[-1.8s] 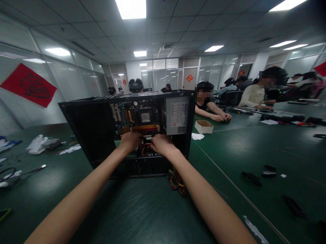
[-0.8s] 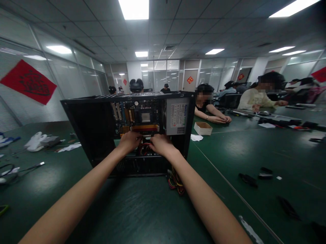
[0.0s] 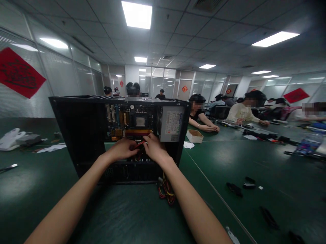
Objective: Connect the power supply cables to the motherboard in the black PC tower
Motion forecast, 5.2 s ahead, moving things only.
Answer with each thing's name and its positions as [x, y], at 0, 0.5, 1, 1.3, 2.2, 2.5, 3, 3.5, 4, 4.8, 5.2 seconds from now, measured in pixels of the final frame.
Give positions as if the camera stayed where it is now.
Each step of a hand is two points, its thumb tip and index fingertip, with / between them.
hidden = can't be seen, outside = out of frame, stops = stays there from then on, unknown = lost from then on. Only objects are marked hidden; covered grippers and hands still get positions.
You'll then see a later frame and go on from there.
right hand: [144, 142]/[142, 140] [144, 144]/[143, 144] [146, 146]/[146, 145] stops

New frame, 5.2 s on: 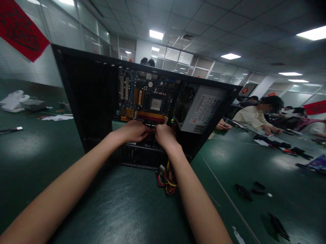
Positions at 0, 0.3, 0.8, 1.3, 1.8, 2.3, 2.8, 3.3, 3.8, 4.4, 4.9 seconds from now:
left hand: [147, 134]/[143, 134] [147, 134]/[146, 135] [147, 134]/[144, 134] [148, 133]/[150, 131] [149, 133]/[149, 134] [147, 127]/[147, 127] stops

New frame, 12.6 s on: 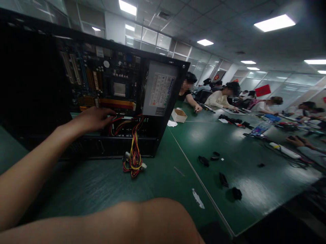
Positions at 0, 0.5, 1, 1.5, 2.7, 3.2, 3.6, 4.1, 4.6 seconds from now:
multicolored power supply cables: [130, 136] [131, 135] [136, 122] [124, 131] [111, 143] [111, 119] [116, 124] [125, 124] [126, 124]
left hand: [113, 119]/[115, 115] [114, 118]/[115, 115] [112, 119]/[116, 116] [111, 119]/[115, 117] [109, 155]/[116, 147] [109, 136]/[122, 120] [123, 130]/[125, 127] [128, 133]/[127, 138] [128, 143]/[126, 144]

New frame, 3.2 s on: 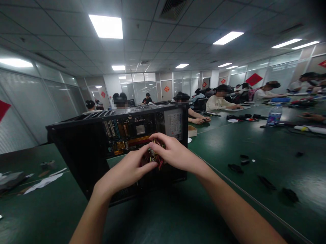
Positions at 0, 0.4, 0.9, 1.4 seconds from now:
left hand: [158, 166]/[158, 152] [157, 159]/[157, 157] [161, 161]/[159, 166] [165, 169]/[160, 171]
right hand: [149, 146]/[147, 142] [152, 155]/[146, 152] [160, 157]/[160, 157] [162, 171]/[166, 168]

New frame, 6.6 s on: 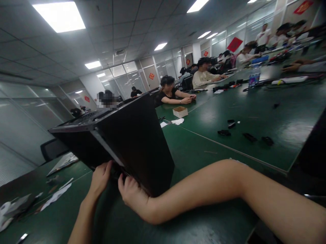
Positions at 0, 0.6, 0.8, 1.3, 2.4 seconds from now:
black PC tower: [122, 144] [116, 137] [114, 138] [113, 139] [117, 136]
left hand: [114, 161]/[116, 166] [138, 158]/[131, 162] [140, 158]/[134, 162] [140, 159]/[134, 162] [141, 160]/[137, 160]
right hand: [128, 183]/[125, 173] [154, 152]/[149, 147] [156, 149]/[155, 146] [192, 155]/[184, 153] [246, 191]/[231, 181]

